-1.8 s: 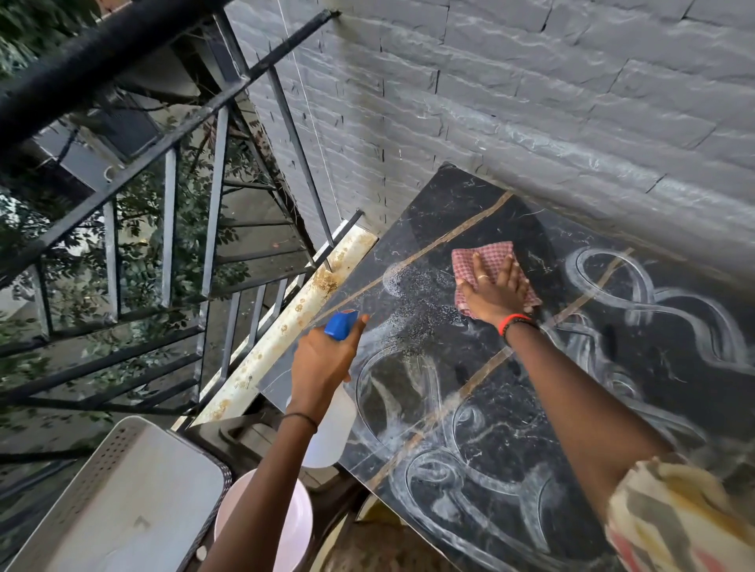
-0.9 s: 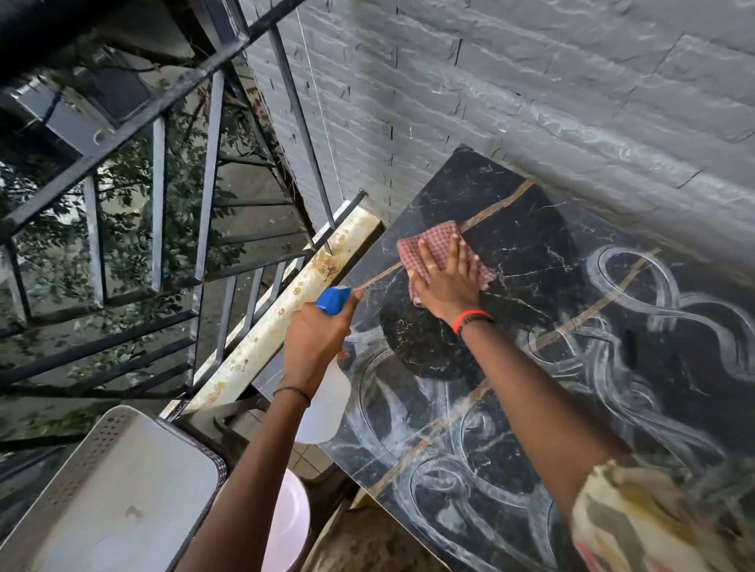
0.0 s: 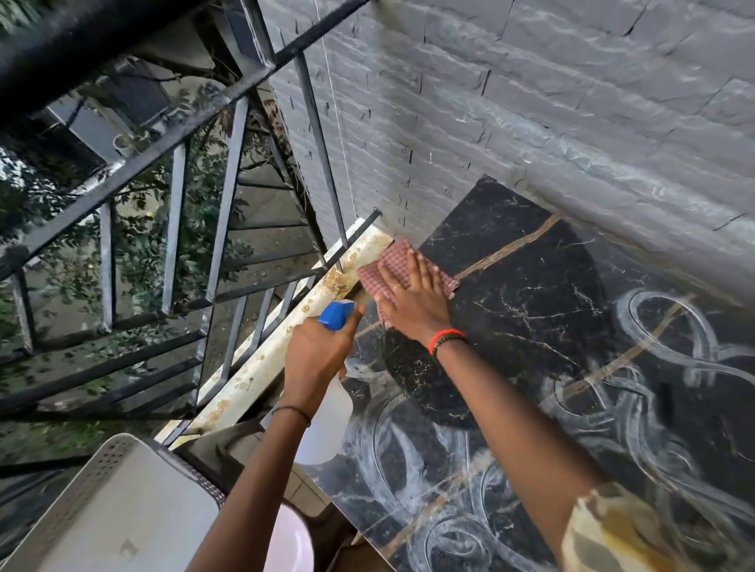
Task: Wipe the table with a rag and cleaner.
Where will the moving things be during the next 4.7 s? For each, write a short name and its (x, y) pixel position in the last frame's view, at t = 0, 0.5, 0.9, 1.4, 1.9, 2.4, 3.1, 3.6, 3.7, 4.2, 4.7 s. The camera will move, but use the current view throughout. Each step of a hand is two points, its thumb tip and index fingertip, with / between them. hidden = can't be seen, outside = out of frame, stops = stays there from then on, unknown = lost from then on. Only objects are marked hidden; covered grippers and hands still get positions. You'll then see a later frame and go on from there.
red checkered rag: (403, 277) (480, 265) (428, 321) (519, 372) (520, 375) (519, 373) (415, 487) (376, 474) (384, 495) (443, 475) (444, 475)
white spray bottle with blue nozzle: (324, 390) (328, 391) (322, 413) (318, 530) outside outside outside outside outside outside (253, 546)
left hand: (362, 302)/(341, 331) (364, 303)/(345, 336) (362, 324)/(339, 355) (361, 422)/(332, 466) (352, 508)/(341, 513) (395, 543)/outside (341, 518)/(323, 544) (324, 518)/(308, 544) (318, 511)/(302, 537) (299, 482)/(265, 525) (303, 449)/(286, 473)
right hand: (380, 290)/(386, 261) (447, 270)/(463, 240) (412, 340)/(416, 302) (490, 382)/(504, 343) (488, 385)/(501, 346) (484, 384)/(499, 345) (397, 519)/(403, 463) (347, 502)/(353, 451) (360, 535)/(364, 479) (414, 486)/(429, 442) (413, 488)/(428, 442)

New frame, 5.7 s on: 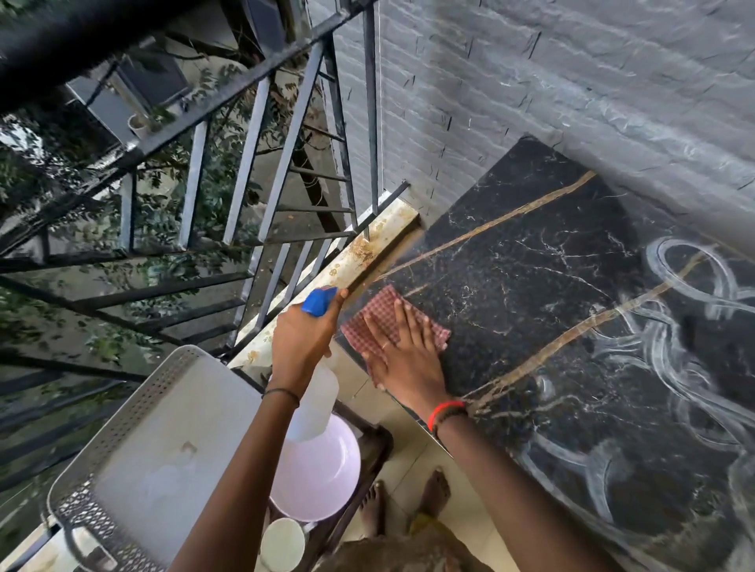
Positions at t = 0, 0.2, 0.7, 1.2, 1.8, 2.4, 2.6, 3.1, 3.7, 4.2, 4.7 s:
red checkered rag: (392, 328) (429, 331) (364, 306) (465, 277) (417, 347) (416, 396) (477, 465) (612, 546) (616, 550) stops
white spray bottle with blue nozzle: (308, 373) (310, 366) (290, 371) (303, 366) (305, 367) (325, 407) (346, 420) (437, 486) (539, 535) (524, 542) (496, 532)
left hand: (340, 288)/(334, 312) (336, 284)/(327, 313) (317, 285)/(313, 321) (325, 284)/(320, 313) (336, 284)/(330, 313) (374, 324)/(355, 354) (403, 344)/(378, 367) (509, 421)/(469, 424) (637, 475)/(580, 497) (624, 485)/(568, 493) (592, 472)/(536, 467)
right hand: (374, 353)/(376, 316) (409, 342)/(414, 307) (338, 327)/(341, 293) (439, 281)/(447, 250) (402, 367)/(405, 331) (400, 422)/(400, 385) (460, 495)/(466, 450) (580, 544)/(605, 509) stops

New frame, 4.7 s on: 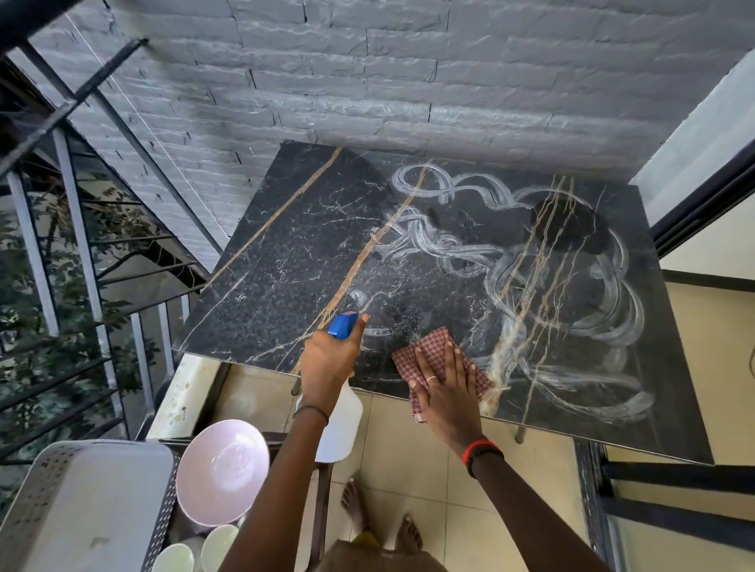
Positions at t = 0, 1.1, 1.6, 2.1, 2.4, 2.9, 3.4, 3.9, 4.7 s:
red checkered rag: (438, 369) (421, 337) (387, 356) (432, 326) (430, 323) (431, 316) (366, 260) (413, 282) (361, 269)
white spray bottle with blue nozzle: (334, 394) (274, 359) (288, 348) (312, 321) (315, 315) (322, 342) (296, 337) (293, 309) (292, 279)
left hand: (363, 315)/(349, 340) (299, 283)/(295, 307) (317, 275)/(303, 302) (349, 254)/(329, 284) (351, 248)/(331, 279) (352, 270)/(336, 297) (318, 263)/(312, 297) (309, 236)/(305, 269) (306, 211)/(304, 246)
right hand: (417, 380)/(423, 348) (401, 348)/(404, 315) (371, 374)/(372, 344) (413, 337)/(421, 304) (410, 334)/(420, 301) (412, 324)/(421, 293) (347, 272)/(349, 249) (401, 291)/(401, 264) (354, 284)/(351, 262)

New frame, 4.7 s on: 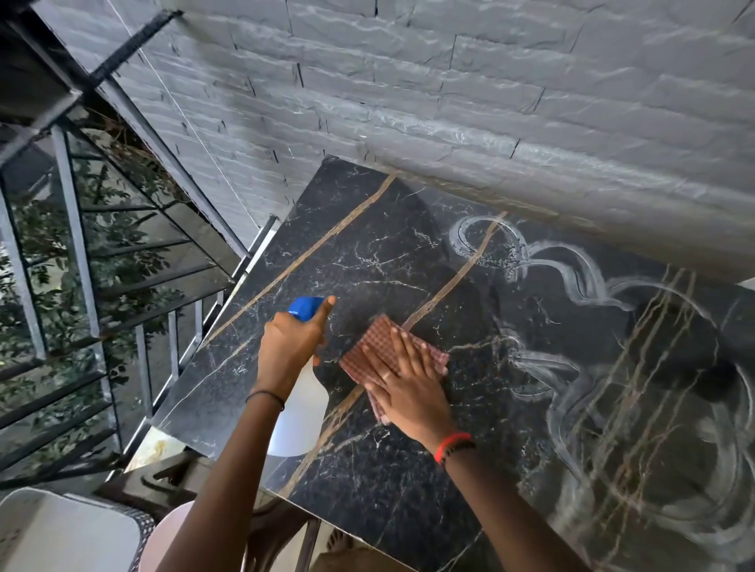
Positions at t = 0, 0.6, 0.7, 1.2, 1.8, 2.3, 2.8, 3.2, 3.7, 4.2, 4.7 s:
red checkered rag: (389, 360) (417, 282) (403, 302) (483, 346) (486, 342) (486, 337) (496, 241) (475, 282) (463, 234) (457, 273) (460, 266)
white spray bottle with blue nozzle: (297, 384) (296, 380) (304, 369) (386, 343) (427, 316) (418, 310) (381, 296) (378, 275) (374, 272) (380, 249) (384, 247)
left hand: (330, 294)/(321, 332) (325, 289)/(316, 319) (333, 281)/(320, 310) (439, 284)/(406, 284) (491, 249)/(446, 280) (478, 242)/(445, 262) (426, 231)/(403, 248) (420, 211)/(400, 230) (415, 208)/(393, 226) (423, 187)/(399, 212) (420, 180)/(400, 209)
right hand: (378, 382)/(378, 347) (396, 298)/(397, 268) (387, 316)/(385, 286) (461, 358)/(467, 324) (461, 355)/(468, 321) (461, 346)/(472, 313) (467, 243)/(480, 221) (462, 288)/(470, 265) (441, 241)/(451, 219) (434, 286)/(444, 257) (439, 277)/(447, 249)

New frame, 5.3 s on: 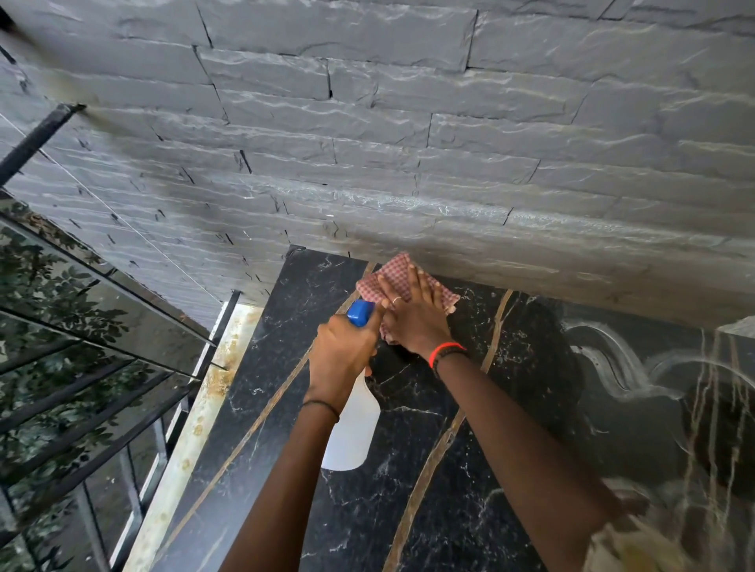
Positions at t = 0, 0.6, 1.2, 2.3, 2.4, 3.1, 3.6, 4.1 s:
red checkered rag: (405, 291) (415, 283) (493, 374) (566, 486) (574, 491) (587, 491) (602, 463) (603, 339)
white spray bottle with blue nozzle: (350, 394) (341, 394) (345, 405) (511, 464) (540, 463) (564, 467) (552, 472) (517, 446)
left hand: (379, 302)/(361, 325) (374, 300)/(356, 330) (381, 314)/(362, 338) (576, 386)/(561, 400) (608, 387)/(585, 406) (645, 396)/(594, 403) (617, 388)/(584, 410) (567, 360)/(543, 386)
right hand: (383, 304)/(384, 276) (393, 290)/(395, 264) (473, 390)/(473, 354) (536, 497)/(540, 451) (535, 498)/(537, 455) (541, 503)/(540, 477) (560, 471)/(558, 430) (571, 342)/(578, 314)

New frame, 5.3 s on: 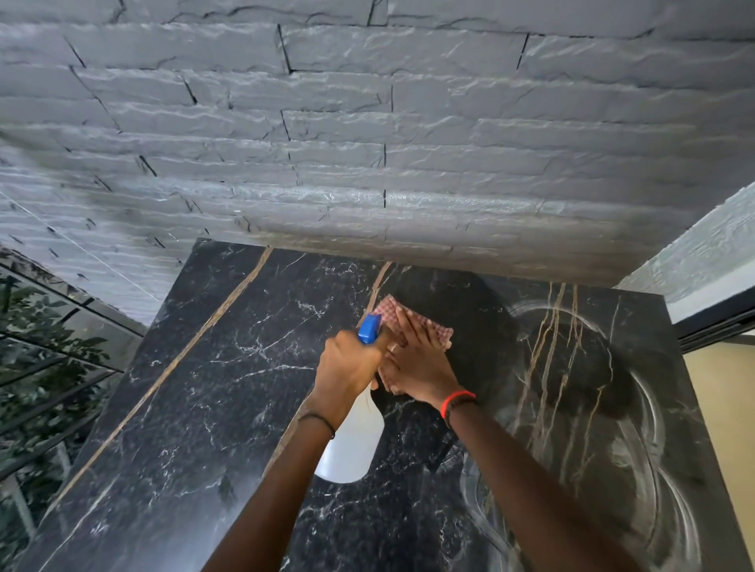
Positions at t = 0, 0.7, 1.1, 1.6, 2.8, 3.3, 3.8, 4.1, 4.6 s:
red checkered rag: (410, 333) (477, 358) (478, 367) (475, 374) (414, 527) (480, 490) (476, 486) (479, 484) outside
white spray bottle with blue nozzle: (353, 408) (376, 521) outside outside outside outside outside outside outside
left hand: (385, 326)/(369, 354) (408, 414)/(393, 443) (431, 501)/(403, 538) outside outside outside outside outside outside
right hand: (386, 358)/(381, 329) (454, 371)/(456, 336) (455, 383)/(454, 346) (446, 388)/(449, 351) (403, 566)/(395, 509) (456, 507)/(453, 460) (452, 505)/(450, 457) (452, 507)/(450, 458) outside

